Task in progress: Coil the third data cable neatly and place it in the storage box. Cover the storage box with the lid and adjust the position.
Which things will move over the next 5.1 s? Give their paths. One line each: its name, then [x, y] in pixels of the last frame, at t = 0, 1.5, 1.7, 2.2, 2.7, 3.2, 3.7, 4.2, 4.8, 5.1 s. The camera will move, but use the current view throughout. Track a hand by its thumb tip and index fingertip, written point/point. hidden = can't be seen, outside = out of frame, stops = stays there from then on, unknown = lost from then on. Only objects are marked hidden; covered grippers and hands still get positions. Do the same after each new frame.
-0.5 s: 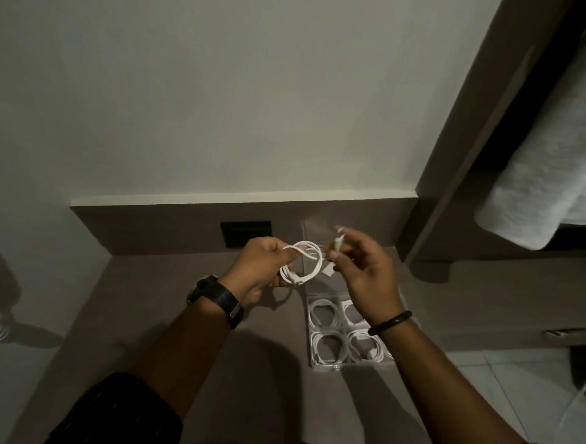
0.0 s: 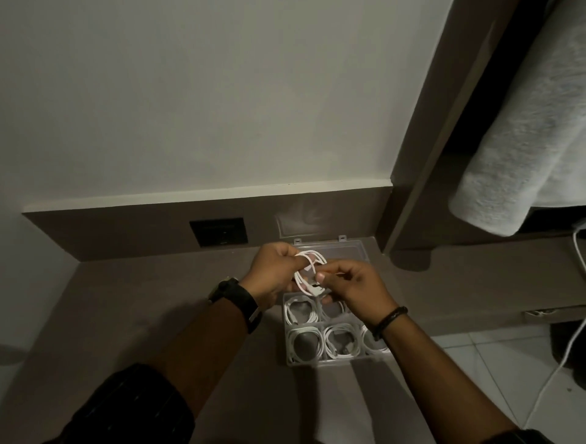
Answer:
coiled white data cable: [310, 273] [367, 308] [367, 309] [371, 312] [364, 308] stops
left hand: [311, 261]/[307, 262] [357, 307]/[352, 298] [355, 309]/[352, 297] [365, 306]/[354, 299] [350, 296]/[352, 293] [284, 276]/[283, 280] [271, 255]/[295, 262] [288, 361]/[291, 332] [291, 366]/[296, 361] [294, 352]/[292, 363]
right hand: [317, 276]/[311, 272] [373, 306]/[367, 303] [383, 304]/[376, 296] [379, 305]/[378, 305] [378, 302]/[373, 297] [374, 275]/[373, 280] [394, 254]/[371, 271] [382, 341]/[378, 325] [372, 366]/[367, 329] [370, 366]/[368, 329]

